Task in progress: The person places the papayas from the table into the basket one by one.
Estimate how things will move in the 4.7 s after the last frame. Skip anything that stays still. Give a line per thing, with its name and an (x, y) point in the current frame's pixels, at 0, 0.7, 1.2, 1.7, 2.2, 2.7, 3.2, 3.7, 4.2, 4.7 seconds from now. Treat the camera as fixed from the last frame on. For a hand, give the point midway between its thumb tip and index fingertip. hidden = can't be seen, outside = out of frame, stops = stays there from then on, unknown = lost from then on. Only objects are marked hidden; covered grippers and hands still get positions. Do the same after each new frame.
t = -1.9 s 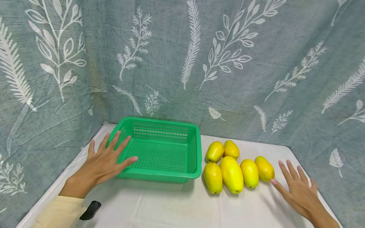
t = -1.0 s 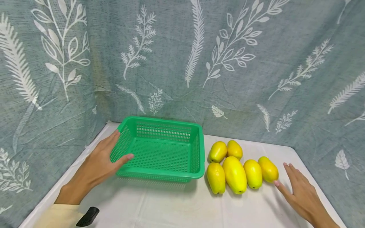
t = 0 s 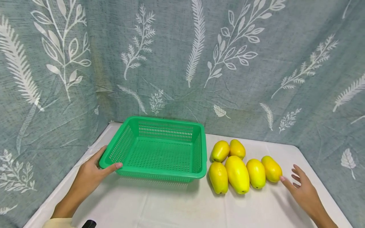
small orange-yellow papaya: (271, 169) (271, 169) (271, 167) (271, 167) (272, 159) (262, 152) (247, 147) (232, 143) (210, 141) (195, 143)
right hand: (277, 168) (269, 162) (264, 161) (265, 161) (268, 156) (258, 150) (246, 145) (231, 141) (210, 138) (196, 140)

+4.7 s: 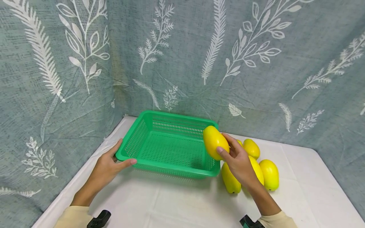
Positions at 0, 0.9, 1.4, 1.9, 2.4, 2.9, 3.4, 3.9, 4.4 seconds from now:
small orange-yellow papaya: (216, 142) (175, 149) stops
right hand: (211, 139) (213, 140) (224, 142) (236, 144) (248, 147) (260, 151) (264, 156) (264, 160) (262, 162)

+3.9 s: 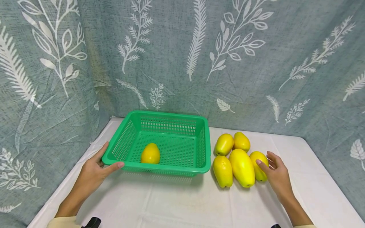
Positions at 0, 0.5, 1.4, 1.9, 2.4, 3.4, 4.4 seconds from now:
small yellow papaya: (259, 167) (259, 166) (260, 166) (261, 161) (256, 155) (232, 148) (205, 146)
right hand: (253, 154) (251, 156) (255, 156) (256, 151) (251, 146) (227, 139) (200, 138)

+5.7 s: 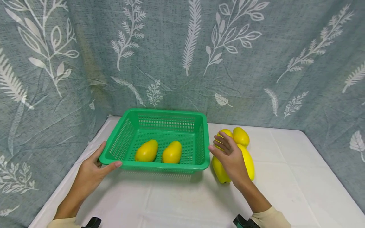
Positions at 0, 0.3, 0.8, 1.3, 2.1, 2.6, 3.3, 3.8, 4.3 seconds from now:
right hand: (206, 138) (210, 139) (216, 139) (225, 142) (237, 146) (236, 152) (233, 155) (233, 155) (237, 154)

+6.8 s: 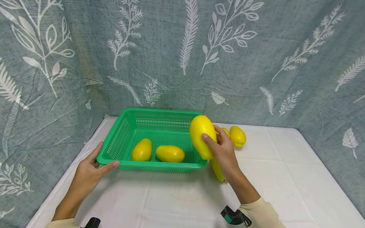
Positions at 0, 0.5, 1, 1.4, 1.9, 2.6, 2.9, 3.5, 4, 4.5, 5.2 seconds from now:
large yellow papaya: (203, 137) (187, 144) (171, 147) stops
right hand: (199, 128) (194, 129) (198, 132) (203, 135) (210, 138) (218, 144) (221, 146) (219, 151) (214, 154) (212, 155) (214, 153)

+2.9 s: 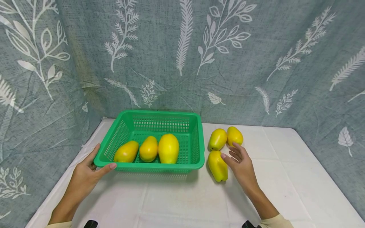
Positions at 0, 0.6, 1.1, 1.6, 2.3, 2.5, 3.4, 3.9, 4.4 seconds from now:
medium ridged yellow papaya: (218, 166) (218, 166) (218, 167) (217, 165) (218, 163) (220, 162) (220, 152) (213, 146) (203, 143)
right hand: (218, 146) (217, 151) (212, 154) (209, 155) (211, 153) (212, 151) (214, 141) (207, 135) (197, 132)

